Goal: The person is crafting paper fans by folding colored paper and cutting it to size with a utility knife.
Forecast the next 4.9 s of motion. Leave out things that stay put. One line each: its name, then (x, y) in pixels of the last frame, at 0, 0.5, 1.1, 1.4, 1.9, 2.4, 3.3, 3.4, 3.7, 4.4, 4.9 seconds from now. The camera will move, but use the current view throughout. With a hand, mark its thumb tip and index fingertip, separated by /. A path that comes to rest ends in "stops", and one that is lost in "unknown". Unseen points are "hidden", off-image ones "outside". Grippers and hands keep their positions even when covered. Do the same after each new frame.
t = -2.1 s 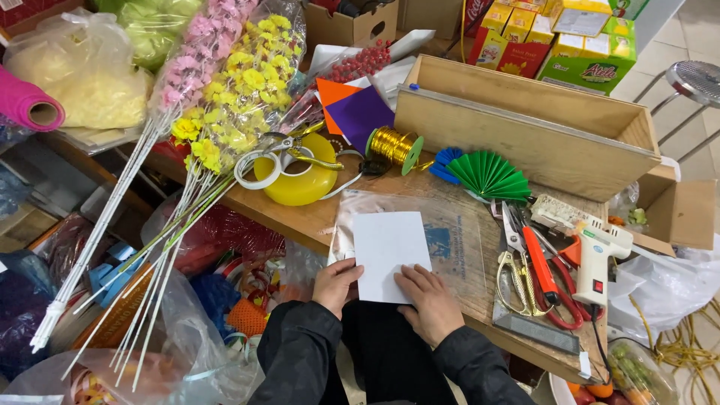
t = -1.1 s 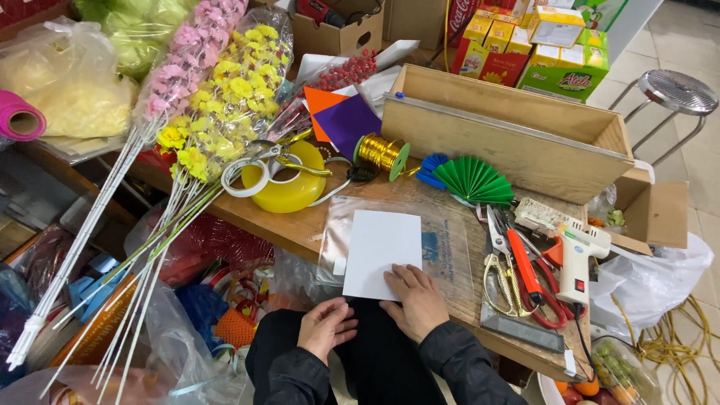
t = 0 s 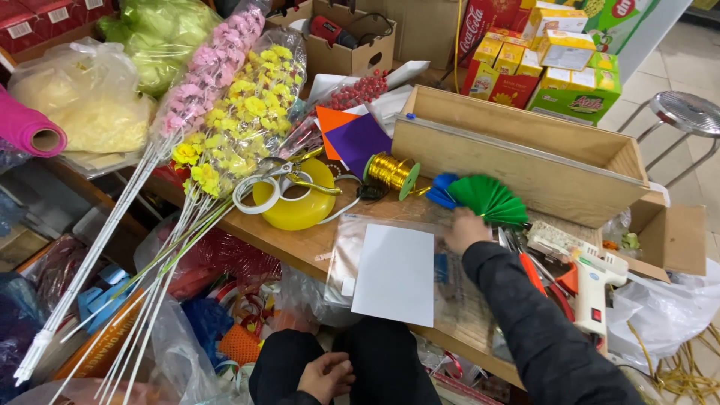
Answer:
purple and white paper sheet: (395, 275) (395, 275) (395, 275) (395, 275) (395, 275) (394, 271) (399, 262) (400, 262) (398, 261) (401, 262) (407, 264)
green pleated paper fan: (491, 199) (491, 194) (481, 218) stops
left hand: (347, 359)/(347, 356) (352, 362)/(353, 357) (352, 360)/(355, 355) (352, 361)/(355, 356) (354, 364)/(356, 358) (386, 324)/(381, 306) (391, 303)/(389, 303) (391, 299)/(387, 299) (390, 294)/(382, 294) (382, 300)/(375, 296) (383, 297)/(379, 299)
right hand: (444, 228)/(452, 219) (444, 208)/(448, 179) (431, 200)/(443, 194) (451, 204)/(465, 194) (432, 301)/(432, 284) (413, 323)/(410, 308) (418, 304)/(417, 302) (418, 301)/(418, 300) (419, 296)/(422, 293) (426, 300)/(428, 298) (426, 307)/(427, 293)

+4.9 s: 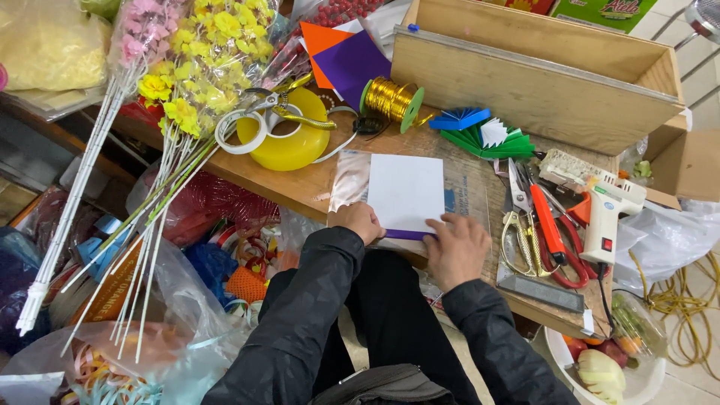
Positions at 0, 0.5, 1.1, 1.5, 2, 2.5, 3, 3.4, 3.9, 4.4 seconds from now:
purple and white paper sheet: (406, 196) (404, 193) (403, 193) (403, 195) (401, 194) (407, 178) (401, 176) (390, 176) (391, 175) (383, 184)
left hand: (382, 230)/(378, 233) (382, 229)/(378, 235) (384, 231)/(377, 238) (385, 230)/(376, 237) (370, 232)/(362, 239) (378, 233)/(371, 220) (421, 244)/(402, 213) (394, 243)/(369, 212) (385, 239)/(359, 210) (382, 249)/(354, 221)
right hand: (426, 238)/(427, 225) (388, 258)/(394, 227) (428, 254)/(426, 232) (445, 254)/(447, 231) (418, 256)/(417, 233) (408, 242)/(413, 219) (409, 239)/(410, 212) (411, 236)/(411, 213) (425, 232)/(436, 210) (423, 211)/(434, 207)

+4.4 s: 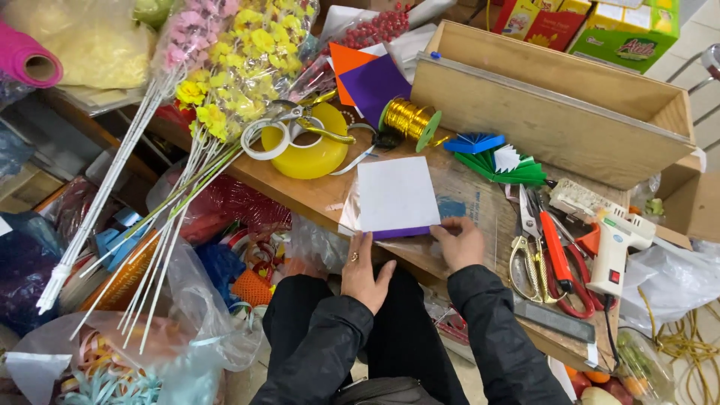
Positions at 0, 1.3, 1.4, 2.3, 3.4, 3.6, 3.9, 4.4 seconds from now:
purple and white paper sheet: (397, 197) (401, 222) (401, 218) (404, 221) (398, 196) (395, 203) (383, 232) (400, 205)
left hand: (391, 259)/(366, 230) (395, 261)/(384, 239) (395, 260)/(384, 239) (385, 257)/(383, 244) (367, 243)/(356, 230) (385, 255)/(371, 225) (390, 256)/(371, 225) (358, 255)/(354, 235)
right hand: (434, 227)/(444, 224) (420, 259)/(414, 263) (421, 259)/(415, 263) (415, 258)/(411, 263) (460, 235)/(460, 243) (448, 246)/(449, 251) (442, 253)/(441, 257) (470, 239)/(463, 239)

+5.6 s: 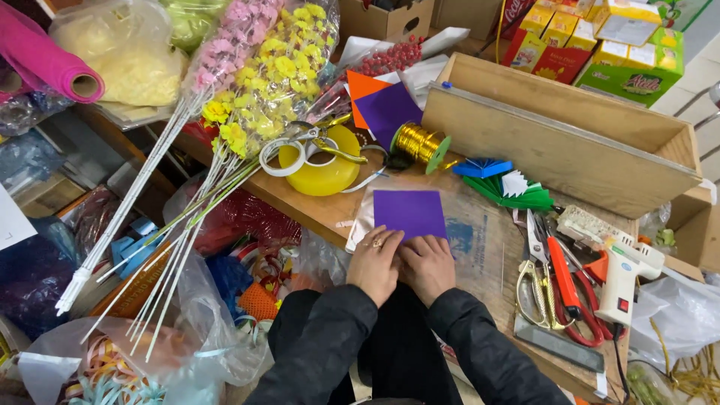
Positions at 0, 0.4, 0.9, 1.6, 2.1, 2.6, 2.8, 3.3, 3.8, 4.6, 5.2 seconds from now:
purple and white paper sheet: (408, 217) (424, 219) stops
left hand: (397, 261)/(401, 233) (400, 258)/(401, 252) (411, 254)/(410, 253) (419, 247)/(412, 248) (419, 246)/(412, 252) (417, 244)/(407, 244) (419, 244)/(407, 241) (415, 245)/(407, 245) (416, 247)/(401, 245) (402, 245)/(374, 201) (397, 246)/(370, 205)
right hand: (402, 255)/(399, 251) (423, 261)/(423, 256) (436, 258)/(437, 256) (444, 243)/(444, 243) (444, 245)/(447, 244) (434, 248)/(445, 247) (435, 250)/(444, 248) (442, 250)/(446, 249) (444, 251)/(455, 247) (451, 252)/(472, 239) (413, 260)/(422, 239)

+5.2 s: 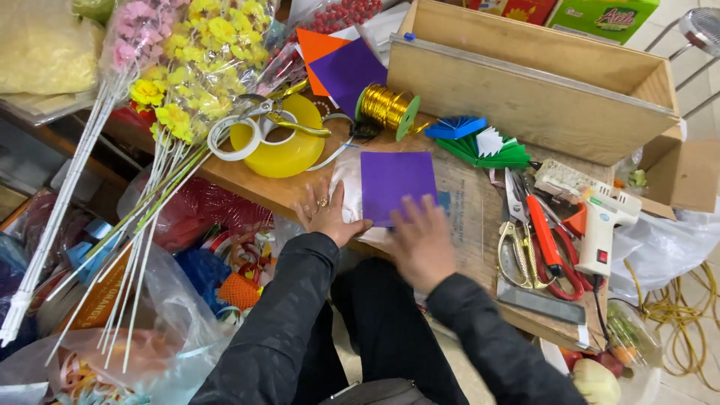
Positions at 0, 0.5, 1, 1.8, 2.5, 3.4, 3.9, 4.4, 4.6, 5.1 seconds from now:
purple and white paper sheet: (398, 188) (396, 188) (397, 188) (392, 189) (396, 190) (392, 224) (394, 197) (390, 205) stops
left hand: (371, 222)/(339, 181) (370, 222)/(335, 182) (371, 222)/(335, 182) (394, 219)/(340, 199) (355, 226)/(316, 213) (396, 276)/(391, 252) (368, 243)/(361, 207) (380, 242)/(378, 241) (379, 238)/(376, 238) (373, 227)/(370, 230)
right hand: (389, 236)/(397, 213) (397, 239)/(397, 217) (437, 234)/(438, 216) (433, 238)/(433, 218) (433, 242)/(435, 219) (400, 259)/(404, 276) (399, 230)/(389, 221) (408, 246)/(406, 241) (410, 236)/(409, 235) (409, 224)/(412, 223)

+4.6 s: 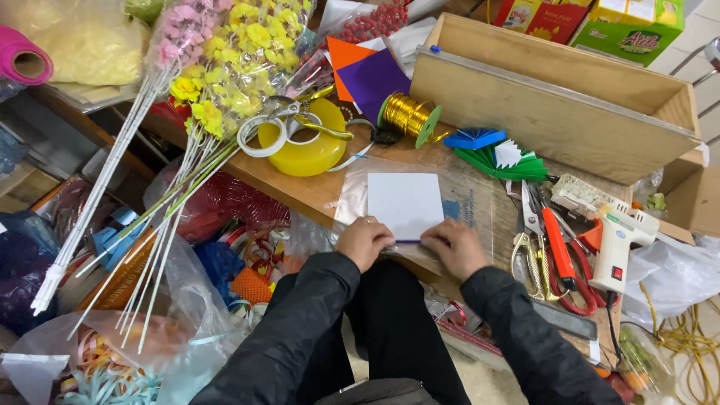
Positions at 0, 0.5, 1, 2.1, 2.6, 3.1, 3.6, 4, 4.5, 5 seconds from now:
purple and white paper sheet: (405, 206) (402, 202) (403, 202) (404, 201) (406, 205) (403, 201) (410, 204) (412, 195) (404, 196) (391, 214)
left hand: (393, 237)/(391, 237) (388, 226)/(385, 229) (388, 228)/(383, 227) (398, 256)/(409, 232) (397, 260)/(408, 233) (392, 257)/(405, 231) (310, 277)/(319, 252) (420, 258)/(407, 221) (391, 260)/(384, 228) (376, 262)/(384, 246)
right hand: (425, 237)/(423, 236) (424, 225)/(427, 225) (423, 228)/(428, 226) (417, 233)/(436, 225) (454, 230)/(463, 226) (413, 252)/(417, 226) (414, 251)/(422, 222) (413, 248)/(422, 218) (407, 247)/(421, 218) (413, 269)/(413, 268)

